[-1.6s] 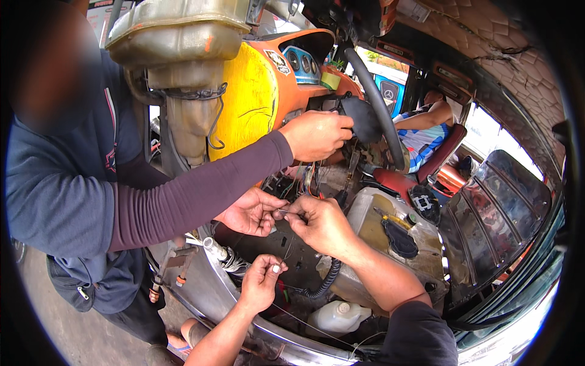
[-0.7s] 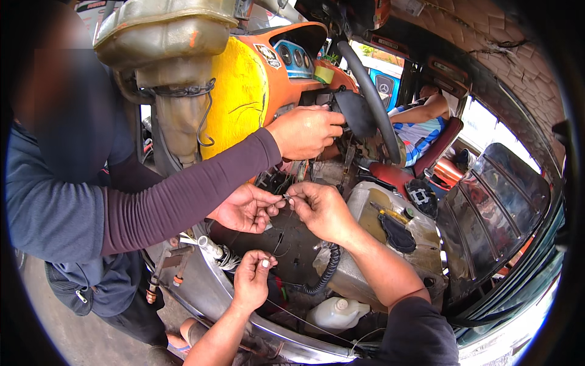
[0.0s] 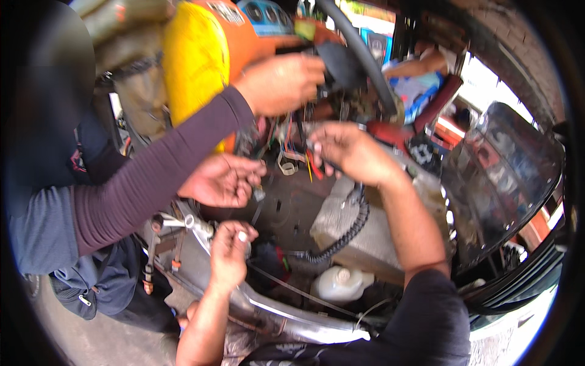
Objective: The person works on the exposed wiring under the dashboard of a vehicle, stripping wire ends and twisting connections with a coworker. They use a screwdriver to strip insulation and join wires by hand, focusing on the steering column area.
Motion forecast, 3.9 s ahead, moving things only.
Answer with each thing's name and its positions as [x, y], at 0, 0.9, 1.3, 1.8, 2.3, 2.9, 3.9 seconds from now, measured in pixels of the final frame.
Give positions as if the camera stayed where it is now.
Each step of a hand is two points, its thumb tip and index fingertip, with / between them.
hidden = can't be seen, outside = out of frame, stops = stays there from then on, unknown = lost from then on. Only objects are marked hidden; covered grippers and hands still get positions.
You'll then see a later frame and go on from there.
test light with black coiled cord and clip: [358, 224] [349, 235] [351, 228] [334, 228] [337, 232] [327, 239] [328, 237]
long thin silver wire: [253, 266] [254, 236] [255, 230] [260, 231] [257, 234] [262, 236] [266, 234]
left hand: [243, 232]/[243, 230] [244, 242]/[245, 241] [245, 240]/[246, 238] [251, 242]/[251, 239] [252, 242]/[251, 239] [258, 245]/[257, 242] [260, 243]/[261, 241]
right hand: [315, 149]/[309, 148] [302, 170]/[299, 171] [306, 163]/[304, 159] [270, 169]/[264, 159] [271, 180]/[270, 172] [260, 179]/[263, 175] [263, 188]/[260, 177]

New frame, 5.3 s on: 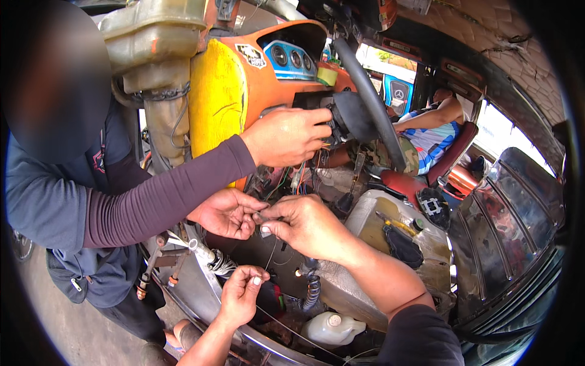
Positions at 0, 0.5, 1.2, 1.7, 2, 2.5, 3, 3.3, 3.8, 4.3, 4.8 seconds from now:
test light with black coiled cord and clip: [314, 285] [314, 286] [323, 281] [324, 279] [326, 279] [325, 278] [325, 278] [325, 278] [325, 279] [348, 261] [326, 235]
right hand: [268, 228]/[263, 216] [267, 230]/[264, 218] [275, 225]/[270, 217] [280, 216]/[274, 208] [279, 217]/[273, 211] [280, 219]/[273, 212] [280, 219]/[273, 212] [281, 219]/[273, 212] [279, 219]/[273, 208] [314, 187]/[305, 179] [330, 134]/[334, 95]

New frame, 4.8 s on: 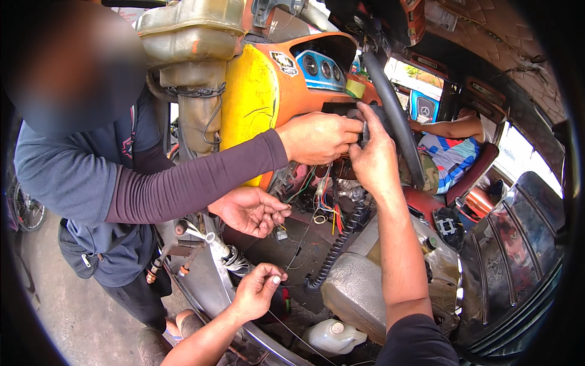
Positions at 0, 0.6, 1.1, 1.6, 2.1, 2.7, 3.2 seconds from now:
test light with black coiled cord and clip: [340, 242] [342, 244] [322, 285] [331, 282] [328, 277] stops
right hand: [354, 145]/[361, 108] [356, 143]/[371, 125] [290, 227]/[286, 219] [295, 217]/[296, 210] [298, 208]/[297, 205] stops

